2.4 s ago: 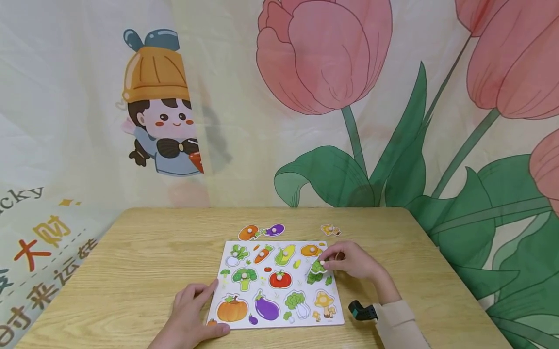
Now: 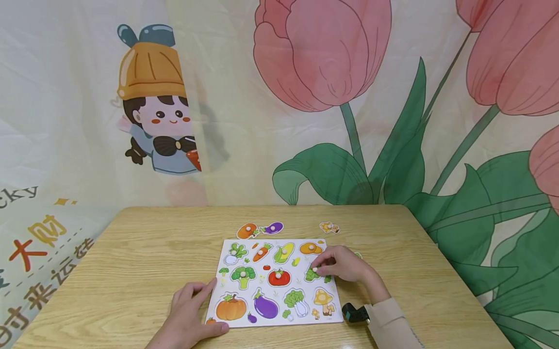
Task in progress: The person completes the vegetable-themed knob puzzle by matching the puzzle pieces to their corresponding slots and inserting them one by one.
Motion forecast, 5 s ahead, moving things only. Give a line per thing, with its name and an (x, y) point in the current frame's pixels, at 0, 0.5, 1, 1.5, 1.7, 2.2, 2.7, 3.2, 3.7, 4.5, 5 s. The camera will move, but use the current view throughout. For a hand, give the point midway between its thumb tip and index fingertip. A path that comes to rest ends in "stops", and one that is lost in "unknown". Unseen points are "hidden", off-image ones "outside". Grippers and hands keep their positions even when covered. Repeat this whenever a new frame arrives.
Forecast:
right hand: (299, 267) (299, 268) (299, 268) (299, 267) (299, 267) (300, 264) (300, 256) (291, 244) (252, 224) (236, 227) (235, 227)

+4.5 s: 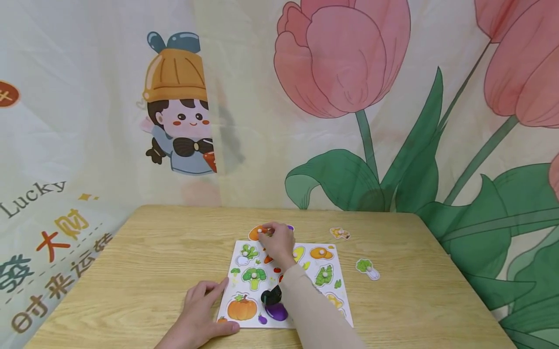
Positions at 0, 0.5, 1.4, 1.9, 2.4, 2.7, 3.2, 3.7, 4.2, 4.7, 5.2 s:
orange pumpkin puzzle piece: (258, 233) (258, 232) (258, 232) (259, 232) (258, 248) (255, 268) (254, 292) (250, 301) (245, 305) stops
right hand: (247, 228) (246, 228) (247, 228) (247, 228) (244, 244) (242, 264) (239, 286) (234, 294) (230, 298) stops

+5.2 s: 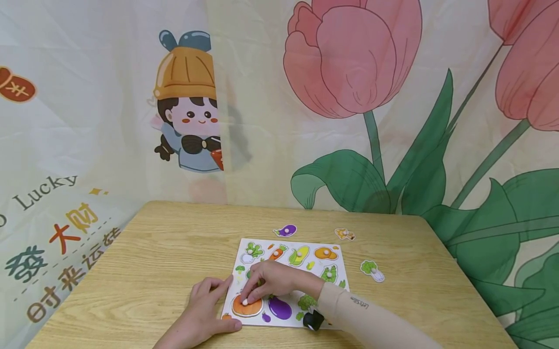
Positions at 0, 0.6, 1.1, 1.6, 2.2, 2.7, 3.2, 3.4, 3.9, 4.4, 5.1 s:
right hand: (232, 297) (231, 299) (230, 299) (231, 299) (231, 299) (239, 285) (267, 244) (272, 236) (272, 230) stops

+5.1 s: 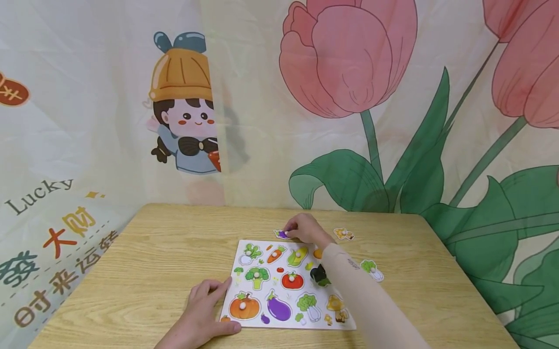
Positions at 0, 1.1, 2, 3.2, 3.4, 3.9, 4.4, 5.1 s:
purple eggplant puzzle piece: (285, 234) (282, 267) (280, 303) (280, 308) stops
right hand: (271, 231) (266, 267) (263, 298) (261, 304) (261, 304) (260, 303) (289, 279) (352, 262)

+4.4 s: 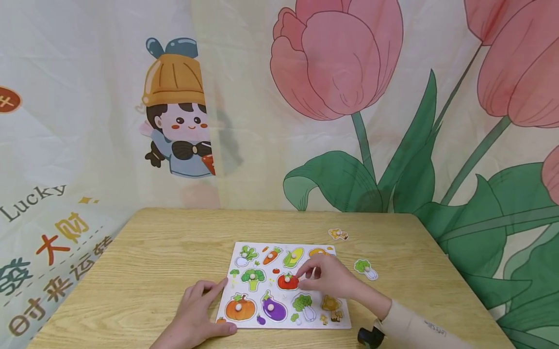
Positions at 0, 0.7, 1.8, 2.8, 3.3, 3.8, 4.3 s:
green and white cabbage puzzle piece: (365, 269) (365, 269) (365, 270) (352, 274) (338, 281) (329, 288) (323, 295)
right hand: (284, 280) (346, 262) (350, 267) (336, 271) (324, 278) (314, 286) (306, 291)

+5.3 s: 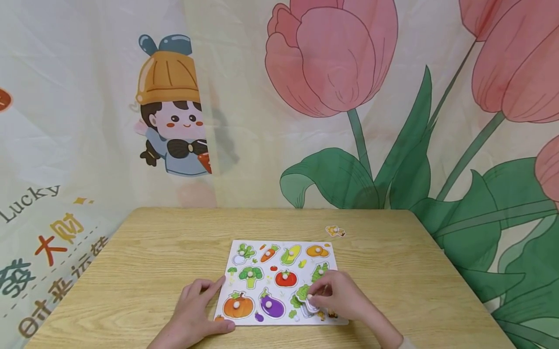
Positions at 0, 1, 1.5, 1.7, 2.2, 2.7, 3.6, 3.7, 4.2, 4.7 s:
right hand: (293, 295) (290, 299) (289, 300) (289, 301) (288, 301) (288, 301) (289, 297) (291, 292) (314, 256) (323, 232)

